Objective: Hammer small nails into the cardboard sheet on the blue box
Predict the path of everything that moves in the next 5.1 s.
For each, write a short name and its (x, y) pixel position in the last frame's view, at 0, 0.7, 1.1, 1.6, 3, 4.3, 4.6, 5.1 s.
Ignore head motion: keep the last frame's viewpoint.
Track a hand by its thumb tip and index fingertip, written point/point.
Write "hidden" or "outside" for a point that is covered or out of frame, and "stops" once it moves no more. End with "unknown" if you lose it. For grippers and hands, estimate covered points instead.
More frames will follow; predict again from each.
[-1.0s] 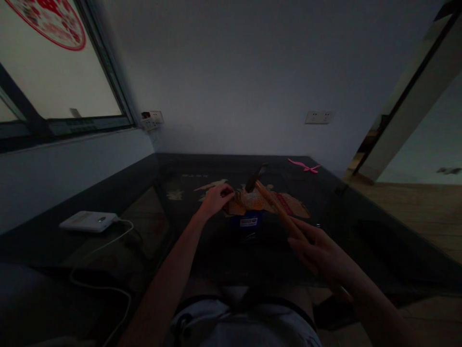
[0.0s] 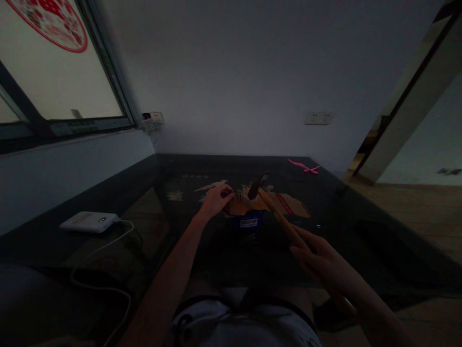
wooden-handled hammer: (284, 222) (284, 228) (283, 228) (283, 227) (282, 213) (324, 239) (324, 238) (320, 236)
small metal nail: hidden hidden hidden hidden hidden (256, 224) (261, 230) (246, 189)
left hand: (233, 195)/(233, 194) (233, 194)/(232, 193) (234, 194)/(233, 194) (234, 195)/(234, 195) (234, 197)/(234, 194) (255, 239)/(254, 240) (256, 233)/(261, 231) (245, 188)/(245, 188)
right hand: (288, 246)/(282, 226) (288, 252)/(281, 230) (288, 252)/(282, 231) (286, 251)/(281, 231) (286, 239)/(280, 219) (329, 282)/(325, 259) (328, 277)/(324, 257) (324, 277)/(321, 256)

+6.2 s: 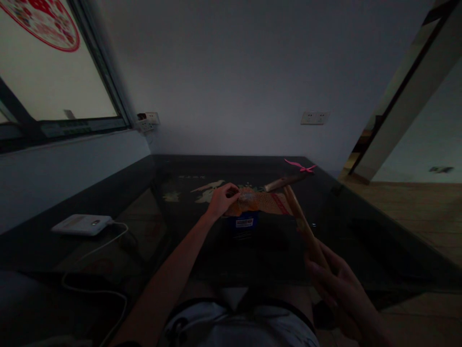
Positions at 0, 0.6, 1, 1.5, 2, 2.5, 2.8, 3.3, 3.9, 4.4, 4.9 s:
wooden-handled hammer: (303, 224) (276, 202) (273, 205) (276, 203) (274, 209) (274, 208) (273, 211) (273, 210) (274, 206) (272, 209) (272, 211)
right hand: (306, 259)/(303, 237) (279, 224)/(273, 201) (278, 228)/(270, 206) (281, 229)/(274, 208) (278, 231)/(271, 210) (279, 231)/(272, 210) (278, 234)/(270, 212) (278, 232)/(271, 212) (278, 232)/(272, 208) (277, 232)/(271, 212) (277, 234)/(271, 216)

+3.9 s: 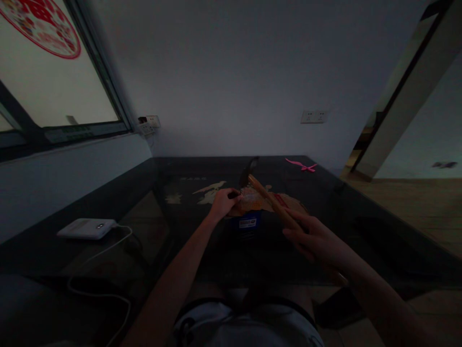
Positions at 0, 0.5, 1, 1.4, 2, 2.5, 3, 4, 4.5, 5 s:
wooden-handled hammer: (276, 206) (275, 209) (275, 211) (275, 212) (277, 208) (275, 208) (274, 212) (352, 256) (336, 254) (328, 246)
left hand: (241, 197)/(241, 197) (240, 198)/(240, 197) (240, 198)/(240, 197) (241, 198)/(240, 198) (241, 198)/(240, 198) (241, 199)/(240, 198) (240, 199)/(240, 198) (250, 225)/(254, 222) (247, 240)/(247, 239) (253, 242)/(256, 241)
right hand: (281, 232)/(274, 208) (281, 232)/(274, 212) (281, 234)/(274, 216) (280, 233)/(272, 216) (282, 232)/(274, 214) (281, 233)/(272, 214) (280, 234)/(273, 215) (345, 303)/(325, 271) (334, 298)/(316, 270) (327, 290)/(312, 264)

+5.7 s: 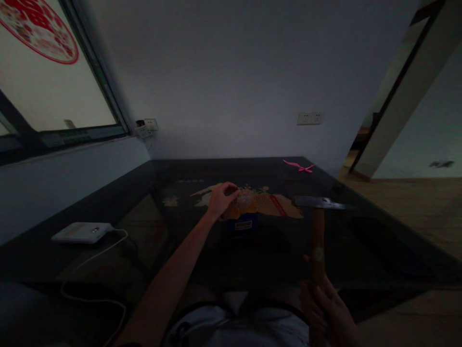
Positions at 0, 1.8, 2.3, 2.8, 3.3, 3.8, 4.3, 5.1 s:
wooden-handled hammer: (318, 244) (273, 205) (272, 211) (274, 212) (275, 207) (274, 206) (275, 208) (275, 209)
right hand: (315, 282)/(305, 260) (280, 232)/(270, 211) (280, 234)/(273, 216) (281, 233)/(272, 215) (281, 232)/(273, 213) (280, 231)/(273, 212) (282, 233)/(275, 215) (282, 234)/(275, 216)

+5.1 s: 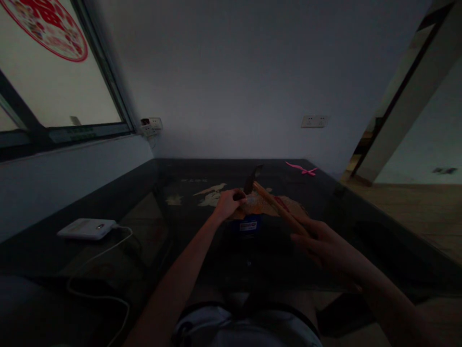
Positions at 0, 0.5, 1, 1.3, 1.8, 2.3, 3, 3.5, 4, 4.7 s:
wooden-handled hammer: (282, 211) (284, 210) (281, 212) (283, 210) (281, 210) (281, 211) (287, 218) (312, 240) (347, 259) (334, 256)
left hand: (245, 200)/(246, 198) (245, 201)/(245, 198) (245, 201)/(245, 198) (245, 201)/(245, 198) (245, 201)/(246, 199) (245, 201)/(246, 198) (245, 201)/(246, 198) (244, 199)/(248, 192) (250, 235)/(254, 229) (246, 237)/(248, 238)
right hand: (289, 236)/(281, 217) (292, 235)/(282, 216) (289, 236)/(280, 217) (291, 235)/(282, 216) (290, 236)/(281, 218) (289, 236)/(280, 217) (294, 242)/(286, 224) (334, 284)/(308, 258) (340, 311)/(315, 279) (333, 301)/(315, 273)

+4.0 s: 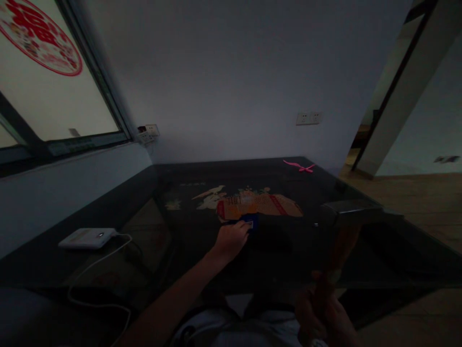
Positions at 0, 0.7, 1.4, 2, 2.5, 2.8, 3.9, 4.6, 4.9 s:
wooden-handled hammer: (339, 254) (327, 252) (318, 248) (313, 247) (291, 213) (272, 204) (278, 201) (276, 207) (276, 206)
small metal nail: hidden (249, 230) (239, 196) (242, 196) (242, 199) stops
left hand: (247, 236)/(251, 229) (243, 238)/(246, 239) (239, 199)/(239, 197) (243, 195)/(241, 193) (242, 197)/(241, 195) stops
right hand: (333, 307)/(309, 276) (328, 297)/(310, 270) (322, 289)/(304, 266) (317, 287)/(302, 262) (299, 252)/(291, 226) (277, 229)/(269, 208) (285, 226)/(276, 202) (284, 229)/(275, 209) (284, 229)/(275, 210)

